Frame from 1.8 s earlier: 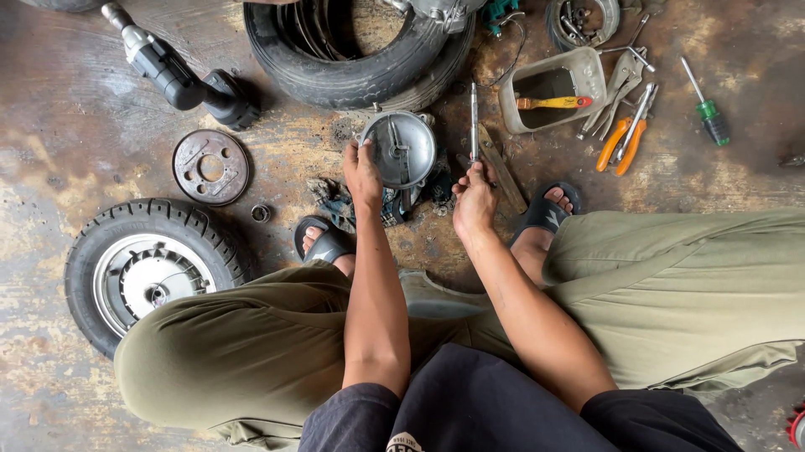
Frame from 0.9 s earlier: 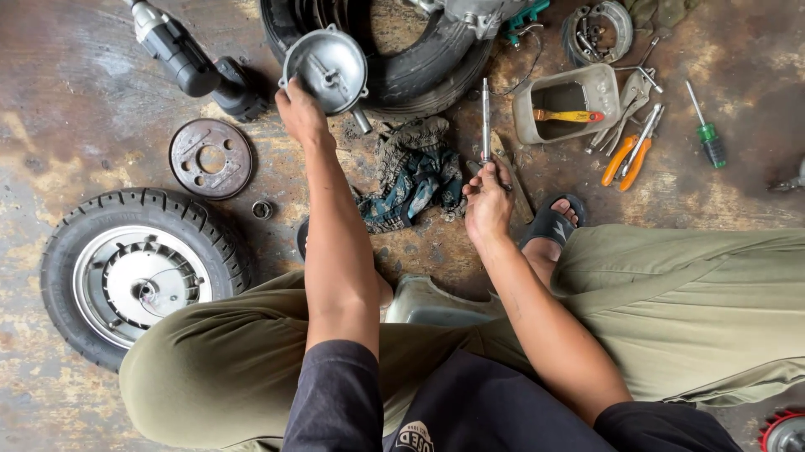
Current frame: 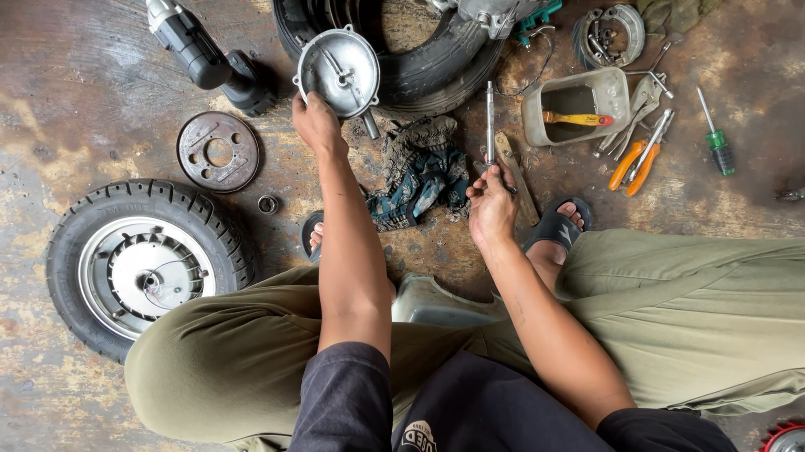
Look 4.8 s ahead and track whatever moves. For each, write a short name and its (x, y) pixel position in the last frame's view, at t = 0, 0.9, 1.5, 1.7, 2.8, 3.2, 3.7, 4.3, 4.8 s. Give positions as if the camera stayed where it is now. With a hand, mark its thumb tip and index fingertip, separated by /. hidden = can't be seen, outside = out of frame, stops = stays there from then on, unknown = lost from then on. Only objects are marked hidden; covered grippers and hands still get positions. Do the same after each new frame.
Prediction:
round aluminium housing cover: (338, 74) (295, 142) (319, 156) stops
L-shaped metal lever shaft: (491, 132) (488, 128) (497, 129) (507, 129) (479, 110) (450, 105) (526, 180) (587, 117) (606, 129)
dirty teal and grey rag: (418, 173) (418, 173) (418, 173) (440, 155) (744, 165) hidden hidden hidden hidden
left hand: (315, 93)/(310, 86) (280, 159)/(268, 155) (347, 135)/(319, 142) (437, 173)/(420, 129) (463, 130)/(475, 120) (488, 112)/(488, 130) (357, 42)/(380, 49) (487, 143)/(464, 106) (543, 148)/(535, 127)
right hand: (495, 163)/(493, 155) (494, 160)/(491, 152) (498, 158)/(495, 153) (505, 159)/(503, 154) (491, 157)/(489, 144) (508, 164)/(501, 152) (562, 204)/(559, 196) (642, 124)/(640, 109) (600, 114)/(602, 125)

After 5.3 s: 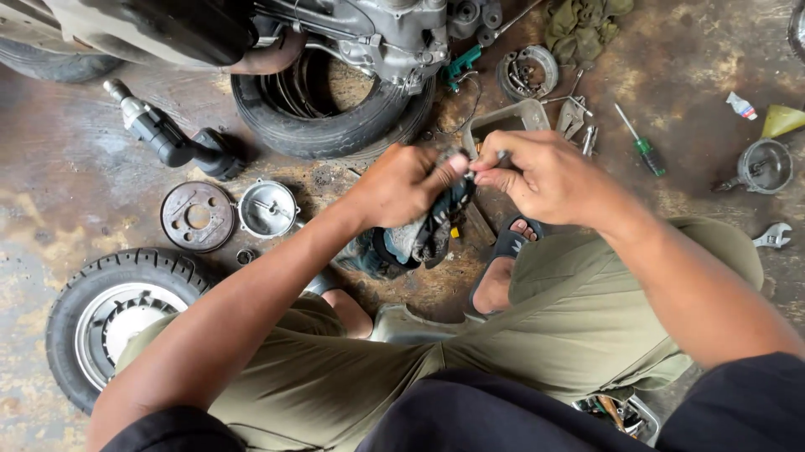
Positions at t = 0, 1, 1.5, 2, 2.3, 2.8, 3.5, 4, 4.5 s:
L-shaped metal lever shaft: (478, 167) (477, 168) (477, 174) (494, 159) (488, 155) (479, 162) (482, 157) (475, 163) (462, 176)
dirty teal and grey rag: (415, 229) (428, 182) (429, 159) (460, 182) (455, 178) (445, 182) (442, 205) (351, 183) (434, 207)
left hand: (464, 165)/(436, 198) (389, 158)/(379, 172) (413, 155)/(417, 165) (462, 184)/(465, 157) (461, 170)/(457, 152) (448, 184)/(452, 154) (453, 167)/(464, 145) (453, 169)/(448, 164) (437, 194)/(435, 178)
right hand: (483, 172)/(490, 179) (531, 112)/(509, 128) (514, 121)/(490, 130) (497, 124)/(479, 140) (496, 118)/(477, 136) (485, 128)/(469, 146) (493, 120)/(476, 132) (482, 133)/(476, 154) (470, 167)/(464, 168)

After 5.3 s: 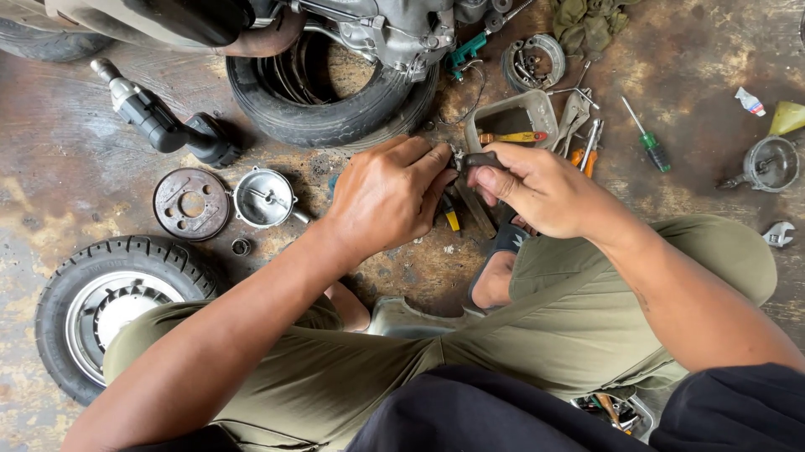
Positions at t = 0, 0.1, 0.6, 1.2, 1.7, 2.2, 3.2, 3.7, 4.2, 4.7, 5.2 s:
L-shaped metal lever shaft: (468, 161) (468, 165) (462, 174) (466, 176) (464, 178) (462, 167) (460, 171) (462, 157) (489, 166) (509, 183) (428, 235)
dirty teal and grey rag: (337, 185) (340, 188) (370, 165) (339, 194) (356, 170) (338, 180) (375, 202) (395, 207) (408, 222) (373, 224) (340, 201)
left hand: (445, 170)/(446, 156) (448, 180)/(451, 166) (439, 180)/(448, 162) (440, 186)/(444, 171) (437, 179)/(440, 170) (434, 177)/(439, 162) (387, 161)/(387, 176) (392, 186)/(406, 178) (419, 185)/(416, 192) (381, 227)/(376, 208) (345, 168)/(335, 164)
right hand: (486, 173)/(483, 198) (483, 172)/(480, 175) (481, 157)/(475, 189) (480, 202)/(470, 174) (484, 195)/(480, 200) (506, 152)/(499, 188) (516, 142)/(517, 128) (534, 141)/(532, 131) (538, 148)/(537, 152) (541, 156)/(552, 160) (434, 201)/(431, 200)

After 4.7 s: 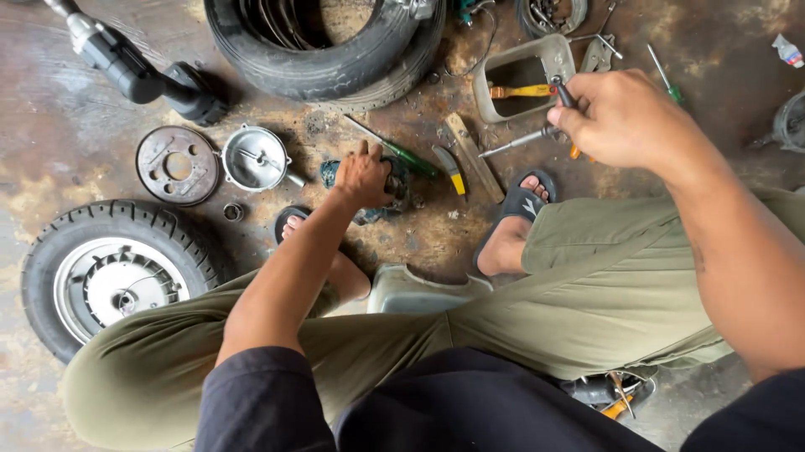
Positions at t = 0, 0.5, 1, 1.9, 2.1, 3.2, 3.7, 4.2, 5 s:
L-shaped metal lever shaft: (526, 139) (433, 200) (408, 226) stops
dirty teal and grey rag: (375, 188) (343, 160) (291, 130) (239, 98) (212, 102) (98, 221) (73, 171) (259, 75) (316, 102)
small metal washer: hidden hidden hidden (388, 99) (359, 121) (189, 181) hidden hidden hidden
left hand: (384, 191)/(378, 172) (348, 124)/(337, 121) (294, 105)/(271, 82) (247, 67)/(223, 32) (204, 47)/(170, 44) (51, 174)/(46, 185) outside/(27, 120) (15, 91)/(150, 38) (253, 50)/(336, 29)
right hand: (560, 112)/(572, 117) (439, 165)/(436, 164) (414, 174)/(410, 178) (397, 98)/(401, 100) (366, 117)/(366, 114) (197, 168)/(202, 170) (108, 178)/(78, 126) (274, 110)/(276, 44) (319, 131)/(322, 94)

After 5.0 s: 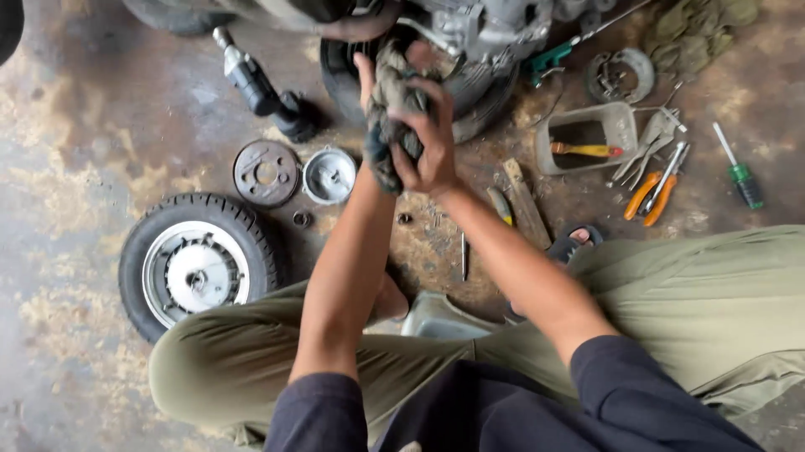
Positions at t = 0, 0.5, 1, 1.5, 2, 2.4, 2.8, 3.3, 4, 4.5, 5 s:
dirty teal and grey rag: (396, 113) (392, 106) (379, 126) (328, 132) (367, 126) (389, 116) (385, 116) (387, 114) (452, 92) (486, 60) (446, 46)
left hand: (350, 67)/(424, 56) (400, 81)/(404, 78) (335, 81)/(366, 80) (299, 88)/(318, 116) (354, 103)/(365, 119) (390, 101)/(387, 89) (386, 88)/(387, 113) (347, 76)/(407, 80) (443, 65)/(427, 69) (481, 43)/outside (432, 11)/(434, 37)
right hand: (398, 136)/(405, 105) (383, 125)/(384, 86) (390, 74)/(364, 47) (357, 154)/(343, 125) (395, 152)/(392, 147) (392, 159)/(387, 140) (392, 164)/(404, 178) (395, 133)/(389, 100) (491, 96)/(480, 81) (527, 62)/(529, 52) (477, 1)/outside

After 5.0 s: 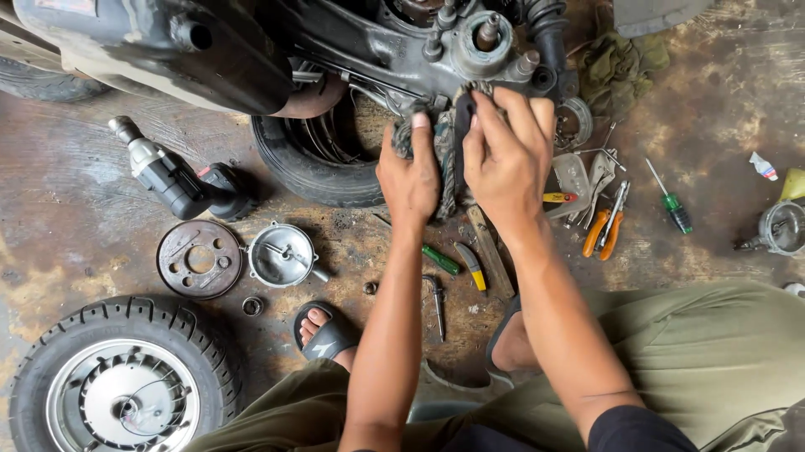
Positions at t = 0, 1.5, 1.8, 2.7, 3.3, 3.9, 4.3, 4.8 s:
dirty teal and grey rag: (443, 148) (353, 225) (348, 225) (365, 185) (369, 167) hidden hidden hidden
yellow utility knife: (472, 266) (472, 266) (463, 259) (544, 208) (533, 120) (486, 127) (436, 150) (418, 148)
left hand: (425, 115)/(422, 130) (364, 204)/(325, 192) (353, 208)/(334, 211) (373, 172)/(343, 165) (400, 179)/(361, 139) (399, 121)/(386, 122) (396, 116)/(391, 82) (398, 104)/(402, 74)
right hand: (477, 115)/(470, 94) (471, 231)/(466, 226) (463, 250)/(470, 252) (552, 208)/(556, 173) (522, 143)/(529, 105) (477, 146)/(477, 117) (435, 152)/(433, 150) (422, 142)/(417, 148)

